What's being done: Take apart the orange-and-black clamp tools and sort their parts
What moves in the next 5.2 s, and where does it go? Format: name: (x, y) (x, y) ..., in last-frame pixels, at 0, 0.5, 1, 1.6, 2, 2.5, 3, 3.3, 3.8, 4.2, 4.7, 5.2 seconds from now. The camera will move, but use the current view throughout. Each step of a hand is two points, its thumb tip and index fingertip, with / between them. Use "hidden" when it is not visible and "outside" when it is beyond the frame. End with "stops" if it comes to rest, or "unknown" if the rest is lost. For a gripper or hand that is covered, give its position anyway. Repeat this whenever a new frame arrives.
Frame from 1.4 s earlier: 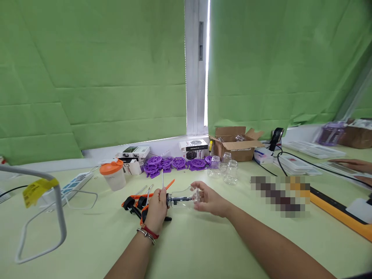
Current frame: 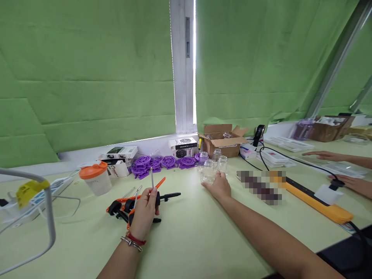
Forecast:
orange-and-black tool with metal spout: (155, 200) (167, 217) (167, 216) (166, 216) (164, 217) (163, 220) (161, 222) (159, 214) (160, 228) (156, 230) (153, 234) (153, 234)
orange-and-black tool with metal spout: (133, 219) (133, 219) (133, 219) (133, 219) (133, 219) (133, 219) (133, 219) (133, 219) (133, 219) (133, 218) (140, 194) (145, 195)
tiny metal nozzle tip: hidden hidden hidden hidden (185, 195) (184, 196) (177, 186) hidden hidden hidden hidden hidden
left hand: (158, 189)/(159, 198) (177, 204)/(168, 216) (177, 204)/(169, 218) (176, 206)/(167, 217) (172, 202)/(168, 217) (172, 204)/(166, 217) (172, 207)/(165, 221) (167, 197)/(164, 211) (171, 211)/(163, 223) (147, 205)/(134, 212) (146, 193)/(141, 192) (152, 192)/(150, 184)
right hand: (204, 181)/(216, 170) (183, 186)/(188, 196) (183, 189)/(186, 195) (183, 193)/(185, 196) (185, 197)/(185, 195) (185, 196)/(185, 193) (178, 187)/(178, 188) (174, 186)/(175, 183) (178, 214)/(180, 215) (174, 227)/(176, 232) (175, 186)/(173, 189) (172, 172)/(175, 181)

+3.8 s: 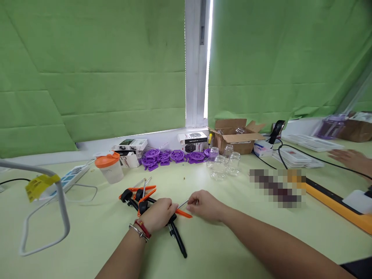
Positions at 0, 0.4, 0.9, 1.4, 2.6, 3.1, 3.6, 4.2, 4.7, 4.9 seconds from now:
orange-and-black tool with metal spout: (170, 219) (165, 220) (163, 225) stops
orange-and-black tool with metal spout: (144, 207) (143, 207) (150, 185) (155, 186) (154, 190) (154, 191) (144, 218) (149, 222) stops
orange-and-black tool with metal spout: (140, 195) (140, 195) (140, 195) (140, 195) (140, 195) (140, 195) (140, 195) (142, 194) (163, 184) (163, 184)
left hand: (180, 203)/(171, 214) (156, 195)/(144, 202) (156, 184)/(151, 183) (161, 184)/(160, 176) (162, 189)/(161, 187) (164, 190)/(163, 193) (158, 214)/(150, 216) (148, 189)/(142, 193) (165, 186)/(166, 180) (165, 187)/(166, 180)
right hand: (186, 207)/(188, 208) (182, 219)/(184, 224) (185, 179)/(183, 182) (182, 165)/(185, 174) (178, 176)/(180, 176) (177, 178)/(180, 176) (186, 183)/(186, 183) (189, 177)/(191, 176) (185, 171)/(185, 182) (188, 172)/(190, 182)

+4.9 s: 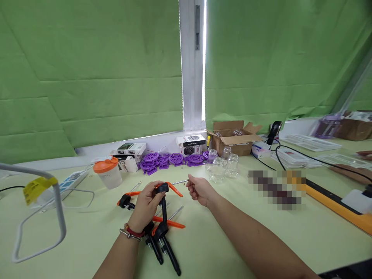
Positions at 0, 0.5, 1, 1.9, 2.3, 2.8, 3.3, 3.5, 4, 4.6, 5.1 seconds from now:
orange-and-black tool with metal spout: (162, 188) (160, 190) (158, 189) (154, 193) (156, 195) (148, 197) (147, 201) stops
orange-and-black tool with metal spout: (125, 201) (125, 201) (125, 201) (125, 201) (125, 201) (125, 201) (126, 202) (126, 202) (118, 189) (156, 193) (155, 193)
left hand: (163, 191)/(164, 184) (162, 188)/(163, 184) (161, 188)/(162, 186) (154, 192)/(156, 195) (158, 189)/(158, 195) (151, 196)/(153, 195) (138, 191)/(137, 190) (132, 193)/(124, 197) (128, 184)/(122, 186) (164, 194)/(164, 189) (166, 191)/(165, 193)
right hand: (187, 175)/(188, 185) (184, 178)/(187, 184) (183, 180)/(184, 182) (182, 181)/(184, 181) (179, 181)/(182, 185) (185, 181)/(187, 183) (187, 180)/(185, 181) (183, 185)/(184, 181) (181, 180)/(182, 179) (178, 174)/(184, 185) (178, 178)/(182, 181)

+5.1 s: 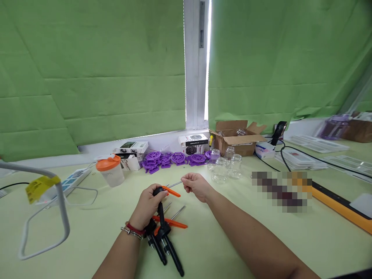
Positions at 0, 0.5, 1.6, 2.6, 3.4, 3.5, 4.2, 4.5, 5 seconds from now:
orange-and-black tool with metal spout: (158, 192) (158, 193) (159, 199) (149, 192) (154, 190) (156, 190) (171, 192) (166, 189) (169, 182)
left hand: (168, 191)/(167, 192) (168, 191)/(167, 193) (166, 189)/(164, 197) (155, 183)/(154, 189) (155, 181)/(156, 185) (158, 182)/(157, 185) (169, 189)/(172, 185) (164, 183)/(163, 182) (180, 201)/(170, 176)
right hand: (180, 177)/(184, 181) (180, 180)/(183, 182) (181, 181)/(183, 179) (186, 184)/(188, 179) (183, 179)/(185, 184) (181, 180)/(181, 188) (189, 182)/(189, 192) (182, 199)/(183, 206) (180, 196)/(182, 207)

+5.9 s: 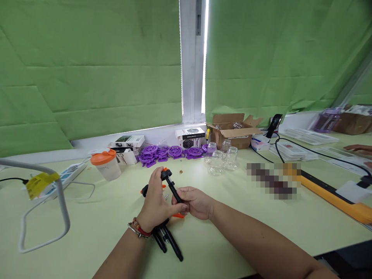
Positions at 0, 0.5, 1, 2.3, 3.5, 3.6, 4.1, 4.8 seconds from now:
orange-and-black tool with metal spout: (166, 174) (164, 177) (165, 181) stops
left hand: (183, 204)/(165, 167) (182, 202)/(167, 171) (180, 200)/(169, 177) (174, 196)/(167, 179) (176, 198)/(169, 179) stops
right hand: (176, 189)/(174, 202) (175, 189)/(174, 202) (175, 186)/(170, 193) (176, 193)/(170, 190) (174, 189)/(173, 195) stops

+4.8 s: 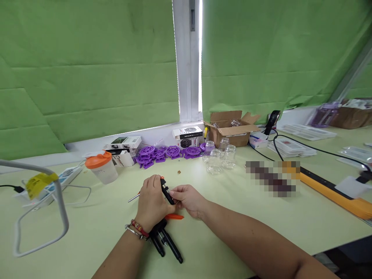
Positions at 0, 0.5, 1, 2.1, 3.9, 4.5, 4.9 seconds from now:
orange-and-black tool with metal spout: (161, 183) (161, 183) (161, 183) (155, 181) (119, 193) (117, 197) (117, 197)
small black plastic piece: hidden hidden hidden hidden (188, 178) (182, 177) (180, 186)
left hand: (175, 203)/(166, 180) (176, 203)/(166, 180) (176, 203)/(165, 180) (173, 202)/(160, 179) (126, 190)/(121, 190) (159, 175)/(162, 177) (170, 179)/(178, 179)
right hand: (168, 192)/(170, 196) (168, 192)/(171, 196) (168, 193)/(171, 196) (183, 173)/(181, 175) (189, 181)/(188, 180) (184, 175)/(185, 176) (176, 189)/(176, 186)

